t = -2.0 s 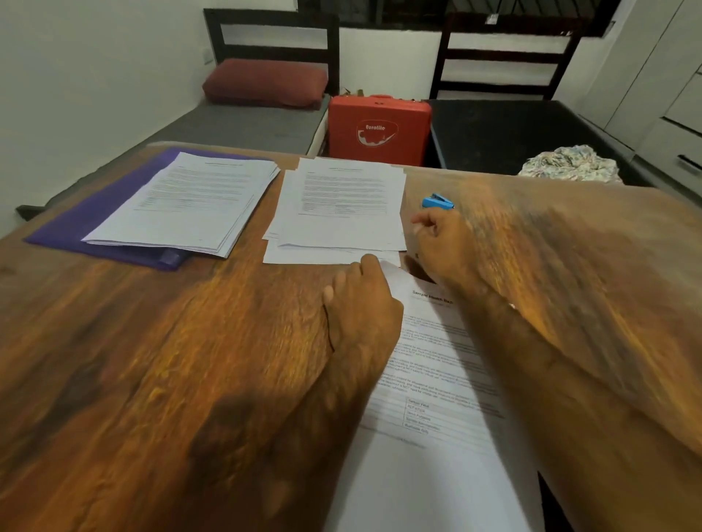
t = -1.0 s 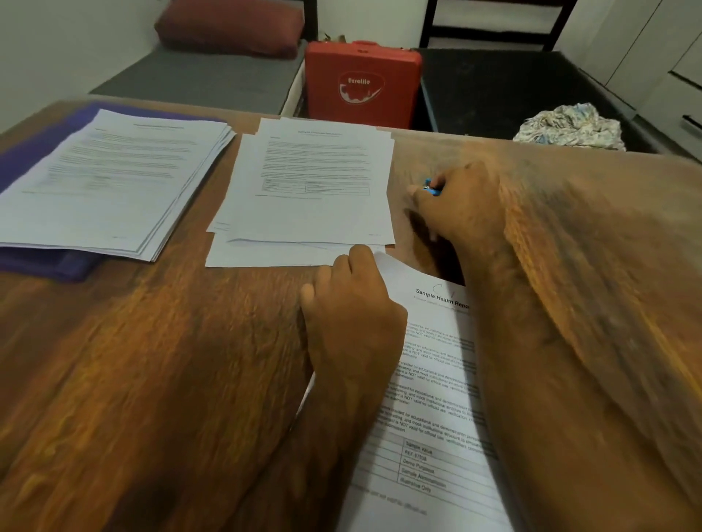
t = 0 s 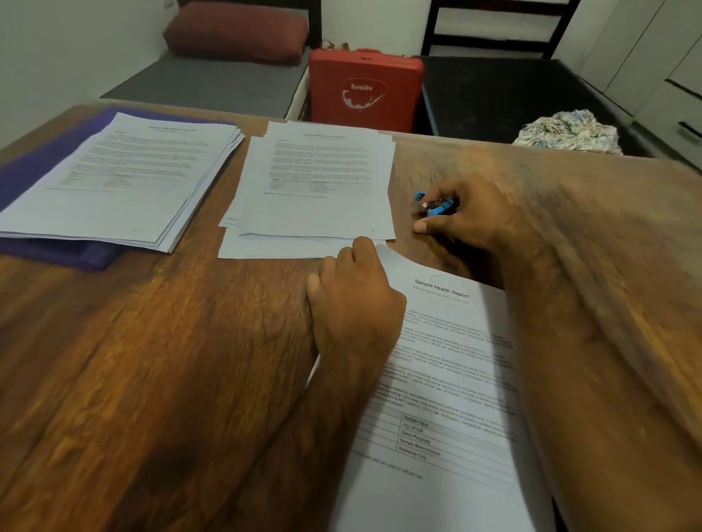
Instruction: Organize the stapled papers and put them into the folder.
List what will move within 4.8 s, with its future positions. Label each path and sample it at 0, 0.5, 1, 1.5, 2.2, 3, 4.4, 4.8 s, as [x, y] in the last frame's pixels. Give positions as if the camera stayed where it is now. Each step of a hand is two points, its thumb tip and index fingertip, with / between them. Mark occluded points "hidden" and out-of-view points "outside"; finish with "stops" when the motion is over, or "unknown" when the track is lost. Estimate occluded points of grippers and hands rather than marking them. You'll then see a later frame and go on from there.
small blue stapler: [438, 205] [445, 242] [418, 258] [400, 256] [400, 252] [433, 233] [459, 239] [459, 239]
health report pages: [428, 406] [423, 399] [419, 398] [420, 398] [423, 399] [427, 401] [274, 286] [188, 222]
left hand: [375, 272]/[367, 253] [381, 272]/[371, 248] [376, 260]/[380, 257] [384, 273]/[369, 258] [395, 275]/[370, 239] [370, 268]/[375, 236] [67, 168]/[67, 173] [42, 262]/[40, 253]
right hand: [410, 224]/[420, 206] [411, 270]/[417, 237] [390, 299]/[389, 233] [371, 286]/[376, 244] [378, 279]/[374, 250] [406, 257]/[399, 223] [331, 298]/[327, 280] [237, 252]/[231, 231]

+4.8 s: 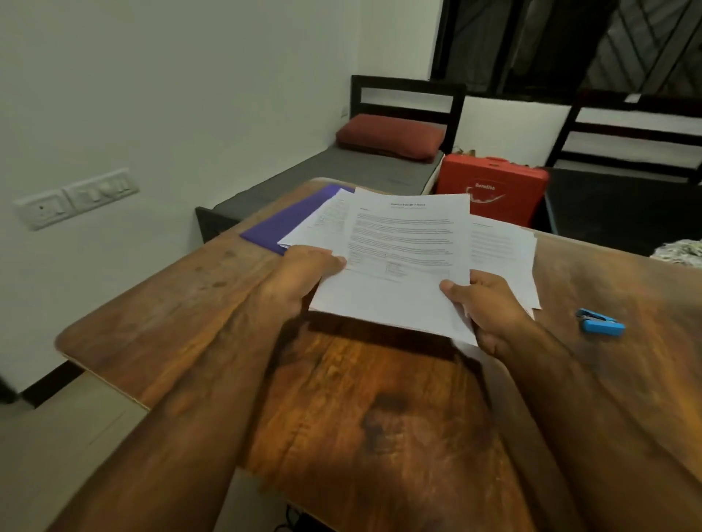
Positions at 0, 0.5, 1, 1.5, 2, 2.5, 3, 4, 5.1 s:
health report pages: [400, 261] [354, 213] [354, 226] stops
stack of loose printed sheets: [502, 261] [502, 261] [502, 261] [476, 255] [497, 275] [521, 369] [542, 439] [566, 493] [566, 493]
financial statement title page: [500, 252] [500, 252] [500, 252] [481, 249] [493, 268] [507, 343] [525, 396] [520, 431] [531, 430]
left hand: [343, 264]/[334, 260] [295, 233]/[274, 223] [296, 247]/[295, 231] [445, 272]/[419, 258] [447, 305]/[430, 287] [441, 313]/[426, 296] [464, 354]/[449, 334] [474, 356]/[455, 325] [468, 344]/[454, 308]
right hand: [442, 285]/[438, 272] [376, 224]/[385, 220] [413, 237]/[430, 231] [446, 272]/[470, 258] [455, 296]/[481, 279] [470, 391]/[498, 353] [491, 439]/[518, 397] [532, 356]/[543, 332] [567, 361]/[583, 318]

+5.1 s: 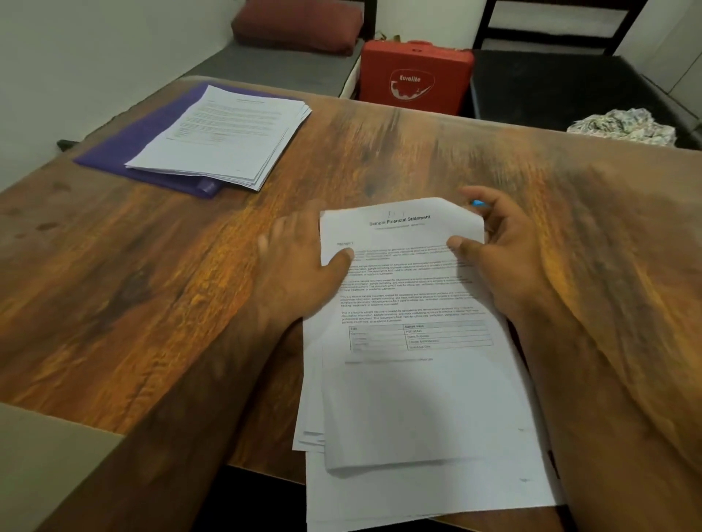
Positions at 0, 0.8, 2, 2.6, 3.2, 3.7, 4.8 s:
financial statement title page: [415, 316] [439, 334] [441, 339] [431, 321] [358, 267] [142, 330] [142, 333]
printed white sheet: hidden hidden hidden hidden hidden [415, 306] [407, 324]
left hand: [349, 245]/[332, 209] [324, 242]/[329, 225] [362, 228]/[356, 210] [355, 209]/[354, 204] [315, 200]/[319, 188] [137, 241]/[131, 234] [372, 249]/[351, 228]
right hand: [449, 244]/[463, 197] [477, 250]/[454, 226] [481, 265]/[467, 227] [472, 261]/[478, 214] [428, 219]/[439, 198] [246, 254]/[254, 221] [398, 252]/[404, 258]

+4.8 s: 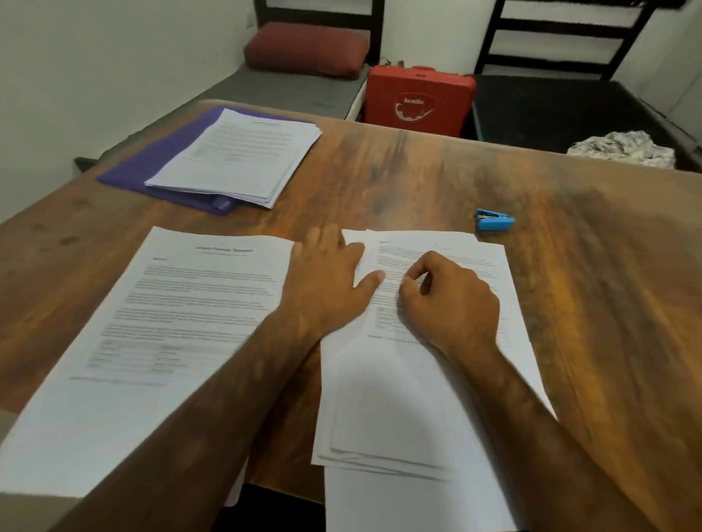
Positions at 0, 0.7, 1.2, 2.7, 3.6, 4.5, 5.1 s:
financial statement title page: [165, 346] [165, 346] [165, 346] [167, 325] [255, 337] [189, 334] [170, 342]
printed white sheet: [417, 340] [422, 334] [387, 287] [351, 300] hidden hidden hidden
printed white sheet: hidden hidden hidden [433, 323] [433, 323] [433, 323] [411, 330]
left hand: [382, 266]/[360, 246] [393, 268]/[393, 251] [335, 241]/[312, 196] [215, 317]/[207, 274] [292, 321]/[291, 278] [137, 282]/[110, 253] [363, 262]/[330, 240]
right hand: [407, 269]/[413, 274] [408, 265]/[415, 269] [435, 244]/[484, 211] [399, 279]/[401, 249] [327, 237]/[294, 251] [268, 274]/[280, 259] [414, 286]/[412, 290]

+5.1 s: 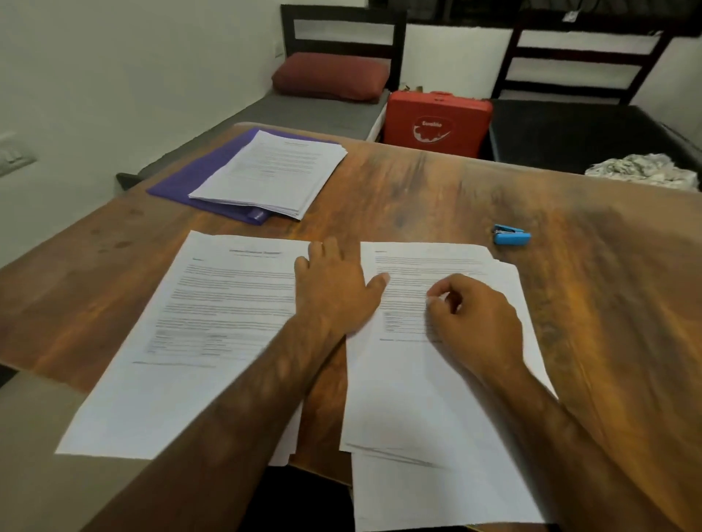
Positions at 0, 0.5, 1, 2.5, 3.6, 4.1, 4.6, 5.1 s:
financial statement title page: [208, 335] [208, 335] [208, 335] [201, 326] [87, 235] [205, 291] [218, 329] [197, 329]
printed white sheet: [433, 335] [435, 324] [424, 302] [329, 326] [289, 303] [286, 251] hidden hidden
left hand: [388, 270]/[357, 250] [406, 270]/[395, 230] [383, 241]/[376, 243] [202, 337]/[170, 309] [9, 295]/[18, 277] [135, 303]/[133, 297] [148, 315]/[141, 299] [347, 285]/[334, 279]
right hand: [436, 294]/[434, 297] [448, 287]/[442, 285] [481, 264]/[522, 241] [359, 292]/[357, 271] [322, 275]/[326, 256] [265, 272]/[263, 256] [297, 273]/[294, 288] [387, 281]/[380, 284]

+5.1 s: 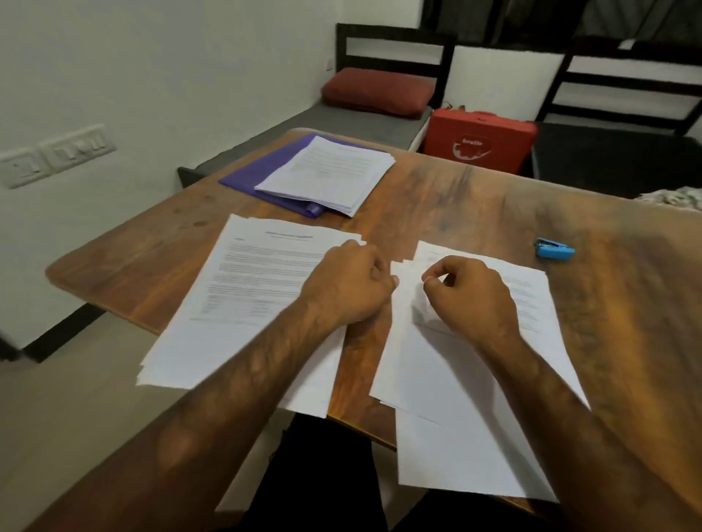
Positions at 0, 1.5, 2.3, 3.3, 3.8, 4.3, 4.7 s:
printed white sheet: [488, 329] [474, 298] [479, 295] [687, 409] outside stops
left hand: [397, 273]/[383, 268] [423, 287]/[414, 260] [421, 273]/[417, 265] [626, 343]/[607, 348] [451, 277]/[436, 268] [440, 284]/[420, 272] [446, 277]/[447, 265]
right hand: [433, 274]/[425, 277] [528, 278]/[573, 262] [549, 279]/[552, 264] outside [542, 293]/[540, 288] [517, 299]/[522, 293] [514, 298]/[532, 282]

